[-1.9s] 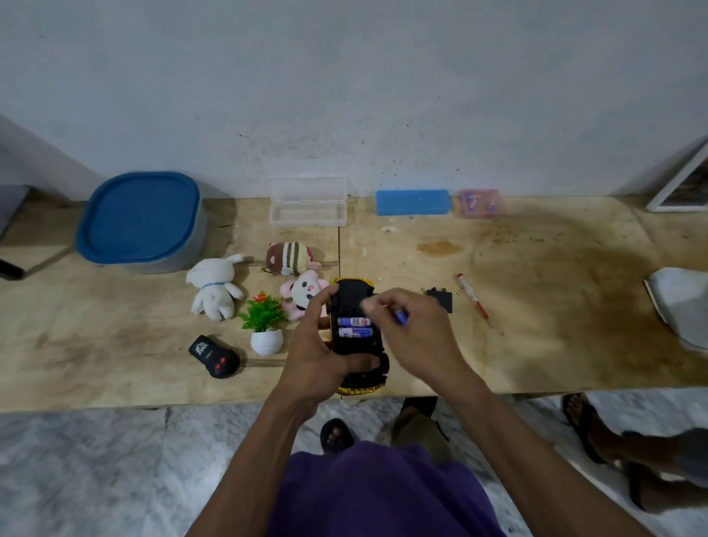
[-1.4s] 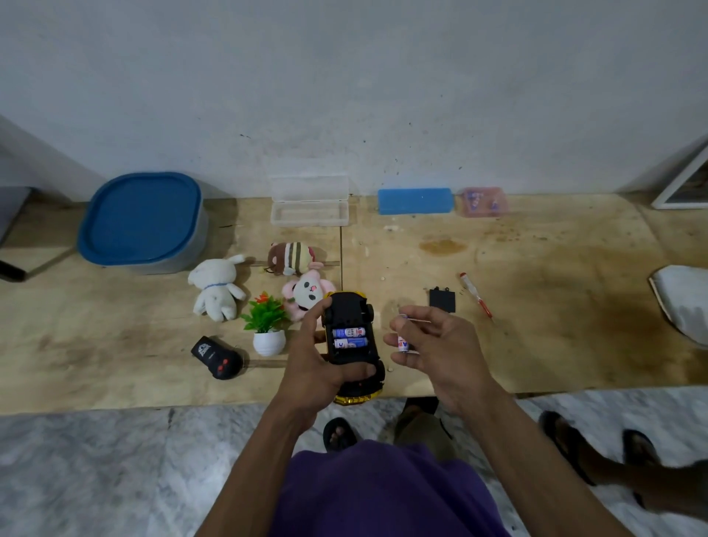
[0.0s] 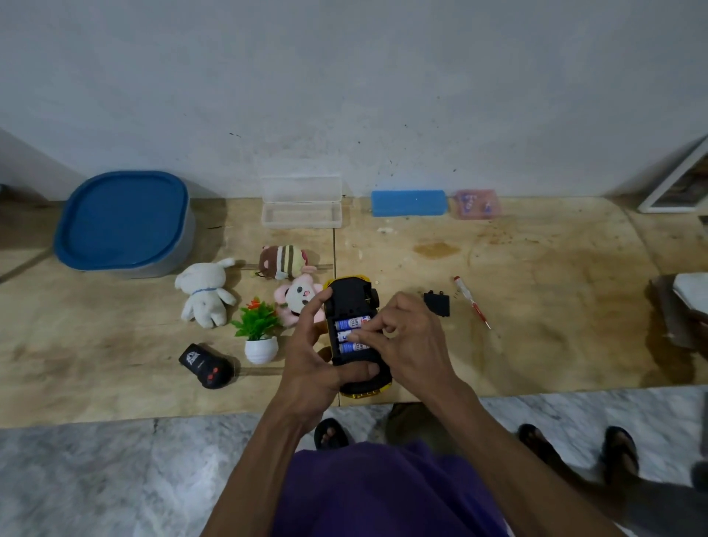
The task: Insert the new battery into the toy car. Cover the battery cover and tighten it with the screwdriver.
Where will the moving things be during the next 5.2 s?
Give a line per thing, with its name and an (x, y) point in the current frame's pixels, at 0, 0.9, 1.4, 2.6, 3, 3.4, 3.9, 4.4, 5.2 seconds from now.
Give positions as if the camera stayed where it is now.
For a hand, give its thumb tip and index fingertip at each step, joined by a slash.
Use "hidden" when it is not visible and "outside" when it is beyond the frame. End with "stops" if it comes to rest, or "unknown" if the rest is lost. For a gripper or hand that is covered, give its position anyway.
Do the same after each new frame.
yellow toy car: (357, 337) (384, 312) (381, 307) (365, 332) (392, 321) (420, 297) (421, 288) (383, 306) (362, 344)
blue and white battery: (354, 347) (385, 316) (381, 312) hidden hidden hidden hidden hidden hidden
black battery cover: (437, 303) (439, 299) (427, 277) (361, 330) (391, 316) (425, 289) (427, 279) (388, 298) (362, 343)
red and clear screwdriver: (471, 302) (471, 302) (471, 302) (471, 302) (471, 302) (464, 293) (458, 282) (420, 244) (406, 277)
left hand: (374, 378)/(340, 294) (402, 334)/(367, 281) (399, 334)/(363, 276) (382, 378)/(352, 286) (407, 355)/(381, 279) (429, 327)/(410, 258) (431, 317)/(415, 256) (402, 339)/(373, 260) (379, 382)/(352, 285)
right hand: (351, 332)/(366, 329) (434, 306)/(442, 293) (435, 274)/(438, 274) (375, 323)/(371, 307) (402, 302)/(396, 290) (468, 282)/(469, 281) (464, 273)/(461, 273) (421, 238)/(448, 194) (403, 278)/(436, 231)

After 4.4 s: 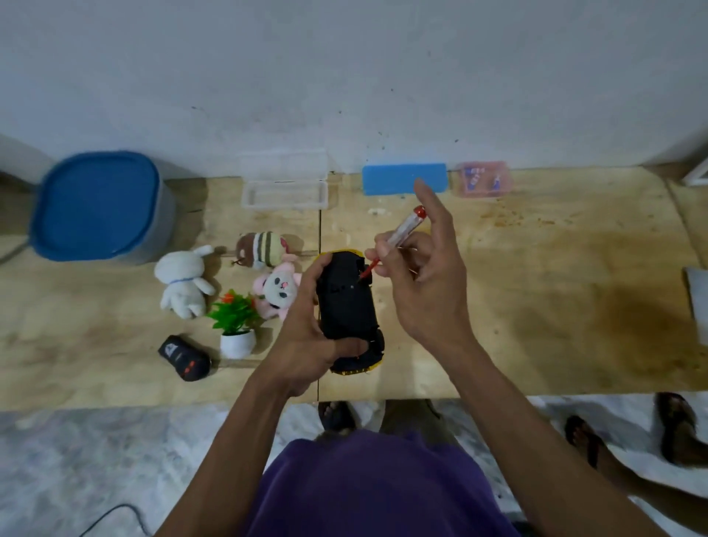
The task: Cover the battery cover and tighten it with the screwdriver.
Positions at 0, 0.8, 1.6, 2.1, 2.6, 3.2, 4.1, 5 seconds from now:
yellow toy car: (348, 312) (312, 362) (317, 354) (321, 351) (306, 351) (299, 351) (336, 321) (383, 294)
black battery cover: (348, 308) (311, 359) (316, 349) (319, 347) (304, 346) (298, 346) (336, 318) hidden
red and clear screwdriver: (395, 240) (367, 288) (352, 286) (343, 290) (330, 288) (323, 281) (407, 264) (497, 261)
left hand: (368, 350)/(339, 259) (331, 404)/(302, 296) (334, 396)/(309, 289) (334, 393)/(309, 288) (321, 393)/(295, 289) (313, 395)/(289, 288) (337, 322)/(323, 272) (386, 286)/(369, 269)
right hand: (386, 240)/(419, 186) (349, 297)/(388, 242) (345, 299)/(370, 237) (343, 288)/(354, 241) (332, 287)/(346, 247) (312, 283)/(330, 250) (405, 251)/(438, 231) (497, 250)/(524, 225)

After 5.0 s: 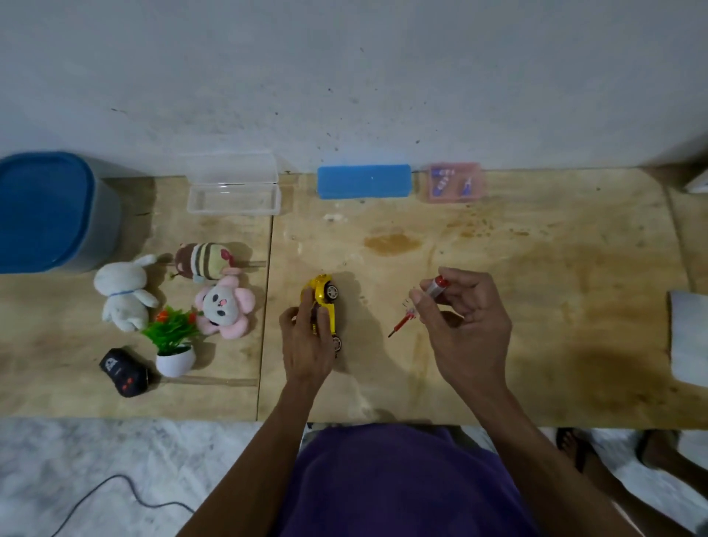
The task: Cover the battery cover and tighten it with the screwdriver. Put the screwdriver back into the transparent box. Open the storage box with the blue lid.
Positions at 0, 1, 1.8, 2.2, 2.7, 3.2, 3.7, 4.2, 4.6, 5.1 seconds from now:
red and clear screwdriver: (419, 304) (340, 283) (220, 195) (226, 195) (226, 195) hidden hidden hidden hidden hidden
small transparent hinged box: (233, 196) (233, 196) (233, 196) (224, 190) (219, 187) (225, 180) (221, 177) (211, 177) stops
left hand: (324, 308)/(310, 287) (295, 298)/(281, 279) (204, 206)/(190, 191) (203, 204)/(190, 191) (206, 202)/(166, 163) (206, 190)/(202, 176) (200, 197)/(203, 172) (78, 270)/(81, 258) outside (10, 224)/outside
right hand: (417, 293)/(444, 270) (333, 274)/(340, 260) (224, 190)/(224, 192) (235, 178)/(231, 160) (241, 183)/(242, 171) (251, 199)/(256, 184) (256, 196)/(251, 176) (150, 253)/(149, 236) (54, 241)/(64, 225) (65, 211)/(83, 204)

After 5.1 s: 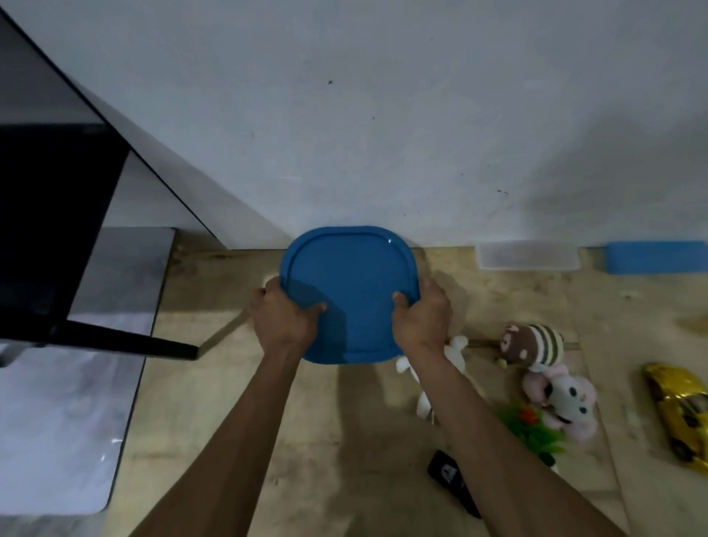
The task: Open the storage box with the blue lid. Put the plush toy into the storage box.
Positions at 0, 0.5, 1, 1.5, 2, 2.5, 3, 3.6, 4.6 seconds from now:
blue storage box lid: (348, 293) (356, 293) (328, 458) (341, 446) (341, 473) (327, 468) stops
white plush toy: (434, 376) (434, 376) (434, 376) (434, 376) (434, 376) (434, 376) (448, 359) (452, 345) (328, 282)
brown striped plush toy: (531, 345) (531, 345) (531, 345) (531, 345) (531, 345) (531, 345) (506, 332) (534, 293) (372, 265)
pink flower plush toy: (564, 401) (564, 401) (564, 401) (564, 401) (564, 401) (564, 401) (516, 389) (525, 353) (376, 311)
left hand: (328, 306)/(287, 287) (344, 309)/(283, 254) (324, 496)/(239, 422) (343, 471)/(274, 411) (344, 477)/(293, 419) (470, 395)/(429, 358) (474, 354)/(446, 326) (479, 335)/(448, 306) (337, 289)/(330, 255)
right hand: (397, 293)/(407, 284) (394, 290)/(427, 259) (364, 464)/(407, 400) (377, 460)/(415, 399) (396, 471)/(434, 429) (559, 374)/(580, 337) (501, 350)/(512, 314) (530, 302)/(546, 282) (395, 279)/(406, 255)

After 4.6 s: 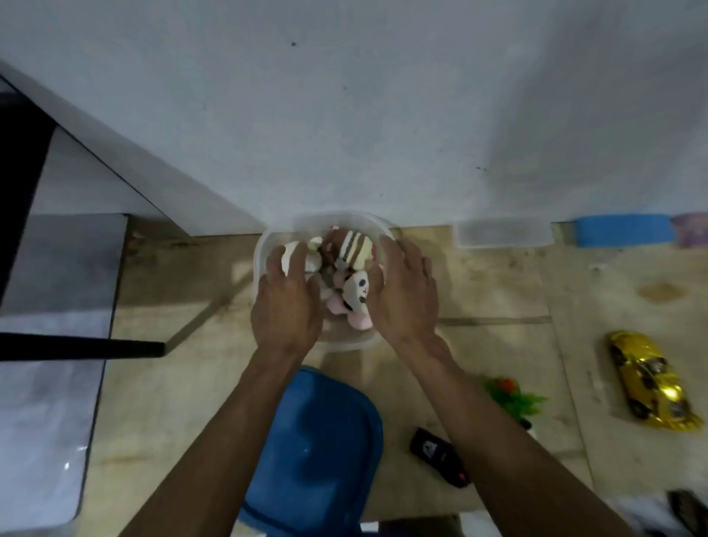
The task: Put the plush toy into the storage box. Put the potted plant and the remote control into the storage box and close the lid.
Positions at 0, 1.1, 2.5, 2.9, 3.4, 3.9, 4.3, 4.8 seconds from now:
blue storage box lid: (310, 452) (310, 452) (310, 452) (310, 452) (304, 463) (316, 506) (329, 370) (327, 281)
small potted plant: (513, 403) (536, 400) (331, 319) (327, 318) (327, 318) (327, 318) hidden hidden
black remote control: (440, 456) (442, 445) hidden (288, 312) (288, 312) (288, 312) hidden hidden
left hand: (312, 278)/(303, 242) (479, 461)/(443, 424) (308, 287)/(298, 255) (275, 361)/(251, 330) (273, 482)/(233, 459) (298, 531)/(220, 479) (320, 390)/(246, 337) (322, 293)/(255, 259)
right hand: (373, 265)/(384, 239) (523, 400)/(548, 374) (351, 253)/(356, 251) (394, 346)/(398, 327) (360, 455)/(373, 416) (364, 511)/(408, 461) (377, 375)/(421, 340) (366, 280)/(400, 255)

